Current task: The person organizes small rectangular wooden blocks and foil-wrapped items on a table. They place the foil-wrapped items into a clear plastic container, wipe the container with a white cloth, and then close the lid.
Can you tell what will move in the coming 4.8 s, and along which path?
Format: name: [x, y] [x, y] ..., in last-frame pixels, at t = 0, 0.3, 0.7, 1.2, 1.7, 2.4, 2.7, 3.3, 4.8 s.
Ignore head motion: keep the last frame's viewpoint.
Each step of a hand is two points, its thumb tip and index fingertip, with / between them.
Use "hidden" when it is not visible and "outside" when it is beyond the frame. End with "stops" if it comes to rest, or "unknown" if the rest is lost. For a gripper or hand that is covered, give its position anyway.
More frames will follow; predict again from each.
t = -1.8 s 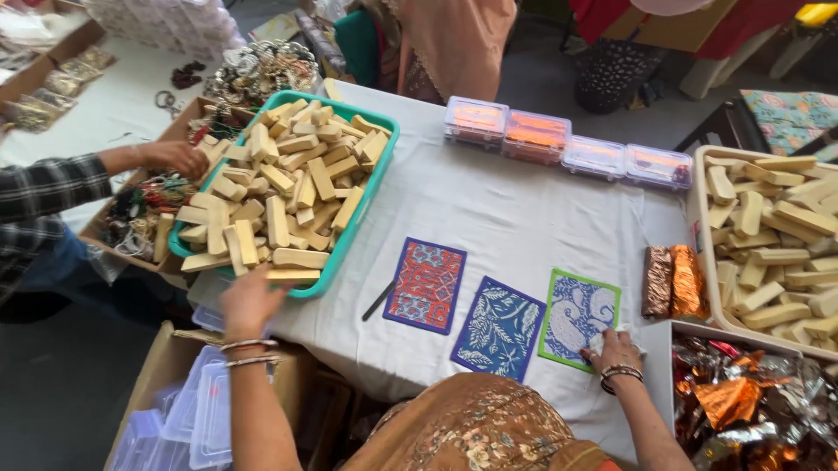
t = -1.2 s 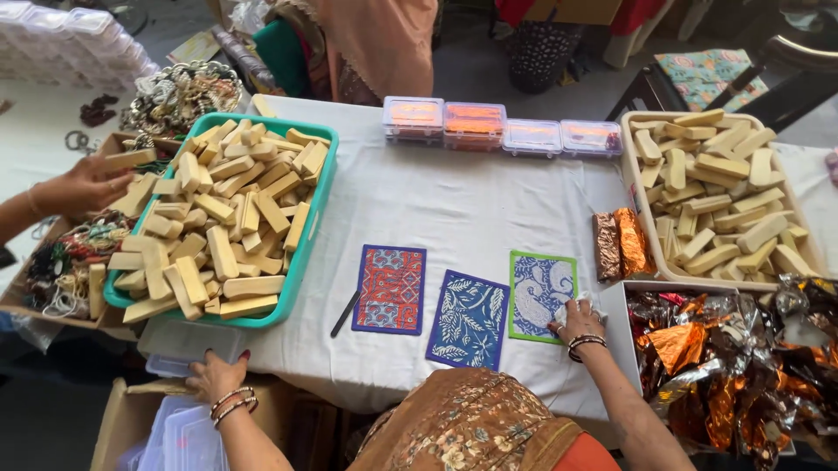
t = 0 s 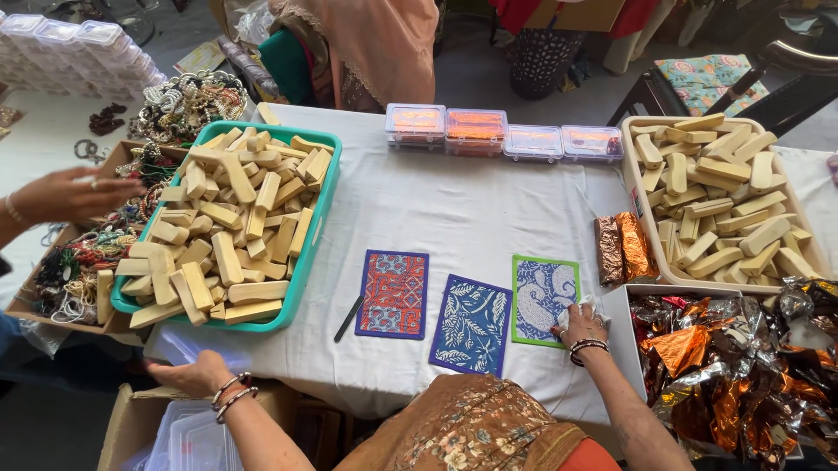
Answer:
clear plastic hinged container: [203, 348] [163, 318] [437, 279] [493, 289] [483, 292] [476, 293] [475, 294] [483, 290] [507, 278]
white cloth: [577, 311] [577, 311] [577, 311] [568, 308] [514, 281] [515, 286] [518, 286] [508, 268] [492, 275]
left hand: [199, 355]/[147, 360] [157, 332]/[111, 327] [418, 264]/[416, 248] [483, 337]/[471, 274] [483, 329]/[457, 269] [480, 330]/[457, 273] [477, 333]/[458, 274] [489, 330]/[458, 268] [485, 323]/[461, 276]
right hand: [552, 329]/[571, 308] [553, 329]/[573, 308] [550, 328]/[569, 305] [555, 306]/[571, 305] [481, 294]/[482, 267] [484, 296]/[489, 271] [491, 292]/[501, 268] [492, 269]/[494, 249] [468, 302]/[469, 272]

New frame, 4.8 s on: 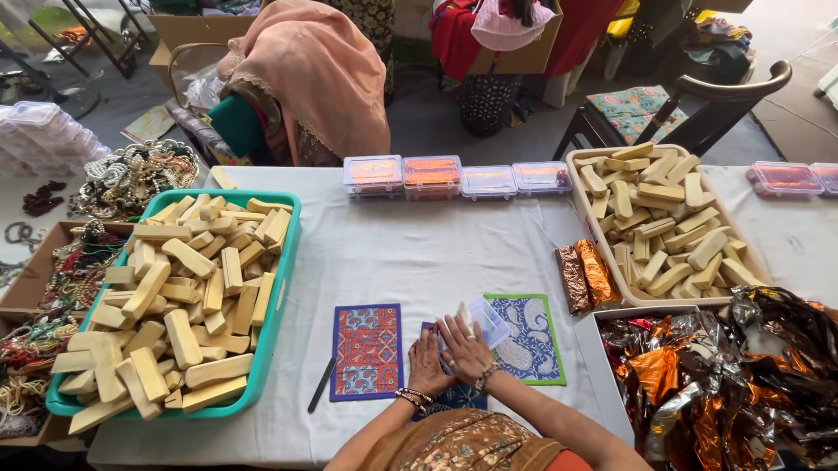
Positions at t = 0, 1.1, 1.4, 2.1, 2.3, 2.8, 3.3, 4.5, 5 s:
clear plastic hinged container: [478, 326] [459, 339] [474, 332] [476, 309] [497, 310] [492, 362] [471, 344] [464, 350] [475, 337]
white cloth: [463, 322] [490, 311] [471, 332] [508, 348] [502, 371] [521, 360] [491, 329] [490, 328] [513, 335]
left hand: [464, 371]/[434, 325] [466, 376]/[431, 324] [461, 371]/[433, 323] [460, 334]/[449, 317] [470, 336]/[488, 335] [471, 345]/[457, 327] [452, 335]/[447, 332] [450, 335]/[450, 329] [458, 340]/[448, 322]
right hand: [444, 352]/[441, 321] [462, 328]/[466, 299] [451, 365]/[448, 334] [519, 331]/[514, 332] [511, 323]/[491, 326] [497, 342]/[497, 329] [451, 348]/[451, 317] [459, 353]/[460, 321] [511, 327]/[515, 316]

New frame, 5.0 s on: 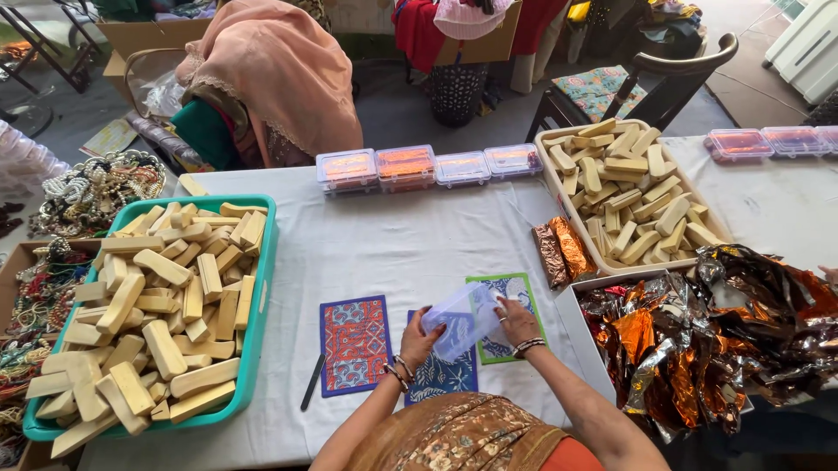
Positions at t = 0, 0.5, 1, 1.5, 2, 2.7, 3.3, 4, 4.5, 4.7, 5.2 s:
clear plastic hinged container: [462, 319] [474, 312] [456, 325] [464, 321] [484, 342] [455, 317] [485, 316] [481, 316] [476, 317] [475, 318] [485, 329]
white cloth: [499, 314] [453, 307] [484, 291] [496, 302] [501, 309] [486, 309] [448, 303] [473, 303] [529, 321] [531, 322] [534, 311]
left hand: [446, 323]/[435, 307] [465, 373]/[460, 336] [462, 364]/[466, 338] [452, 330]/[453, 319] [474, 331]/[450, 325] [446, 332]/[437, 324] [449, 339]/[418, 311] [455, 339]/[426, 314] [456, 337]/[429, 316] [455, 336]/[430, 318] [452, 334]/[445, 330]
right hand: [497, 306]/[500, 295] [451, 318]/[451, 298] [462, 304]/[463, 279] [480, 320]/[485, 295] [499, 312]/[503, 302] [476, 333]/[468, 315] [450, 321]/[444, 304] [461, 331]/[459, 302] [533, 327]/[532, 310] [532, 338]/[537, 315] [527, 323]/[532, 310]

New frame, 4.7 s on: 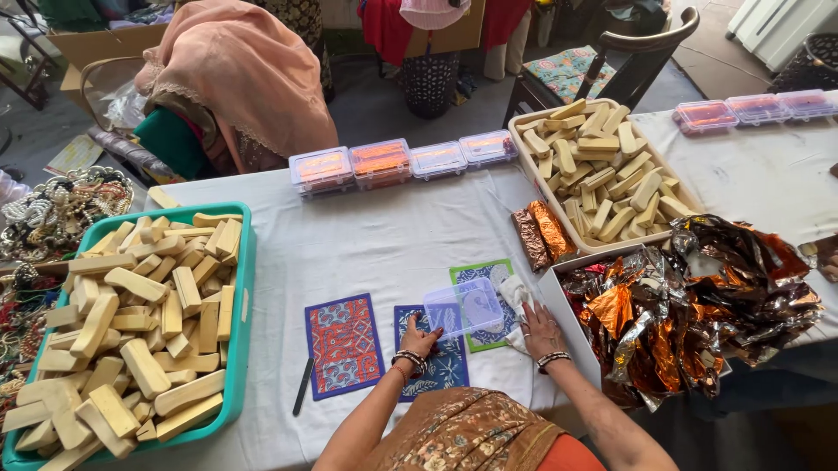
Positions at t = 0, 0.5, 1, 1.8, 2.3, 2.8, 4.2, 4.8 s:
clear plastic hinged container: [462, 309] [473, 319] [476, 303] [446, 271] [442, 308] [434, 295] [427, 298] [427, 298]
left hand: [444, 329]/[418, 313] [441, 328]/[433, 324] [432, 312]/[433, 299] [434, 270]/[399, 237] [413, 304]/[401, 268] [410, 311]/[398, 282] [418, 321]/[397, 295] [415, 322]/[396, 295]
right hand: [520, 324]/[523, 301] [513, 309]/[517, 297] [509, 294]/[507, 288] [488, 279]/[476, 265] [476, 294]/[464, 295] [473, 287]/[478, 279] [525, 254]/[533, 237] [529, 254]/[531, 237]

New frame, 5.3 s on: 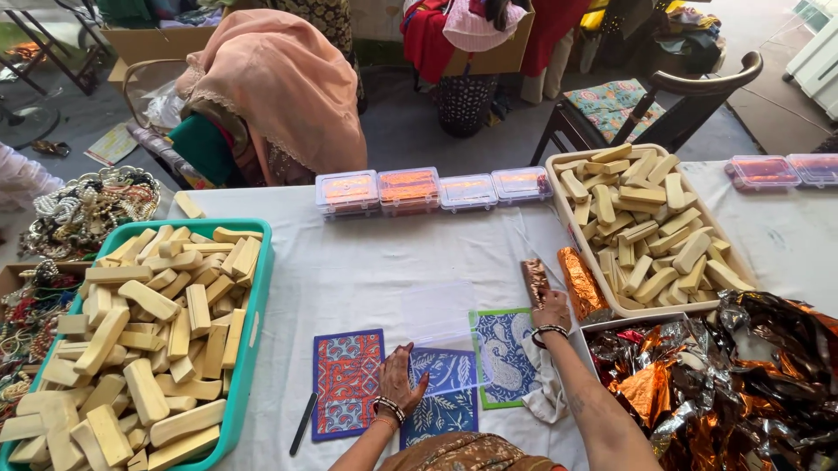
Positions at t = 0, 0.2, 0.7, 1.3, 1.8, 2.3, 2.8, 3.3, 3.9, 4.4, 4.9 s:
brown foil-wrapped packet: [537, 285] [528, 285] [536, 282] [534, 278] [447, 358] [447, 370] stops
left hand: [428, 372]/[410, 341] [426, 373]/[407, 340] [422, 371]/[405, 340] [422, 378]/[409, 344] [429, 383]/[405, 341] [431, 385]/[427, 360] [428, 368]/[425, 361] [420, 361]/[427, 354] [427, 361]/[428, 345] [395, 356]/[388, 343] [398, 356]/[393, 345]
right hand: [537, 307]/[545, 290] [527, 304]/[537, 290] [542, 301]/[553, 291] [538, 288]/[543, 283] [462, 365]/[458, 349] [464, 367]/[455, 359] [465, 377]/[464, 360] [459, 361]/[468, 356] [456, 360]/[469, 365] [527, 296]/[535, 285] [570, 289]/[576, 289]

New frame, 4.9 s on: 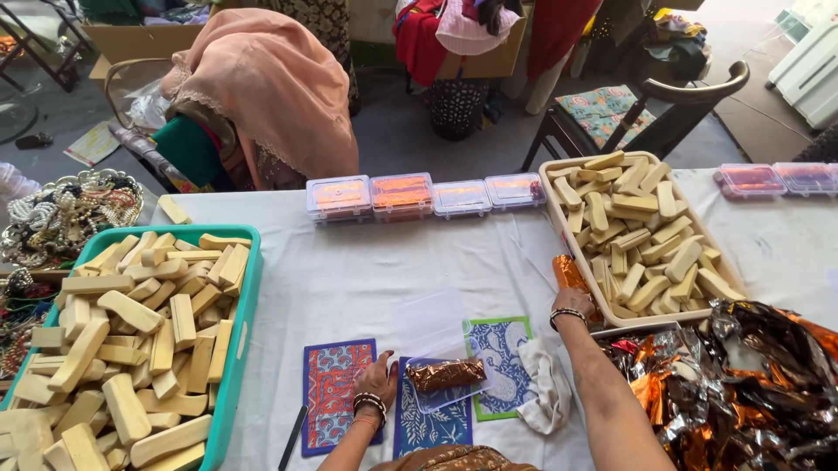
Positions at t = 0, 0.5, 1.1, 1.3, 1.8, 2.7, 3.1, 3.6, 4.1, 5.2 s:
orange foil-wrapped packet: [572, 281] [568, 278] [543, 281] [535, 290] [534, 283] [545, 285] [544, 284] [511, 304] [478, 359] [463, 340]
left hand: [395, 363]/[390, 351] [393, 364]/[388, 353] [394, 363]/[390, 353] [394, 362]/[389, 351] [394, 364]/[390, 354] [394, 363]/[390, 353] [393, 363]/[389, 353] [395, 352]/[390, 344] [462, 367]/[460, 311] [433, 344]/[433, 340]
right hand: [565, 294]/[571, 293] [570, 294]/[582, 285] [550, 301]/[561, 288] [545, 299]/[543, 288] [532, 301]/[550, 288] [546, 301]/[559, 295] [535, 297]/[556, 294] [533, 308]/[514, 302] [518, 354]/[492, 357] [484, 349]/[485, 325]

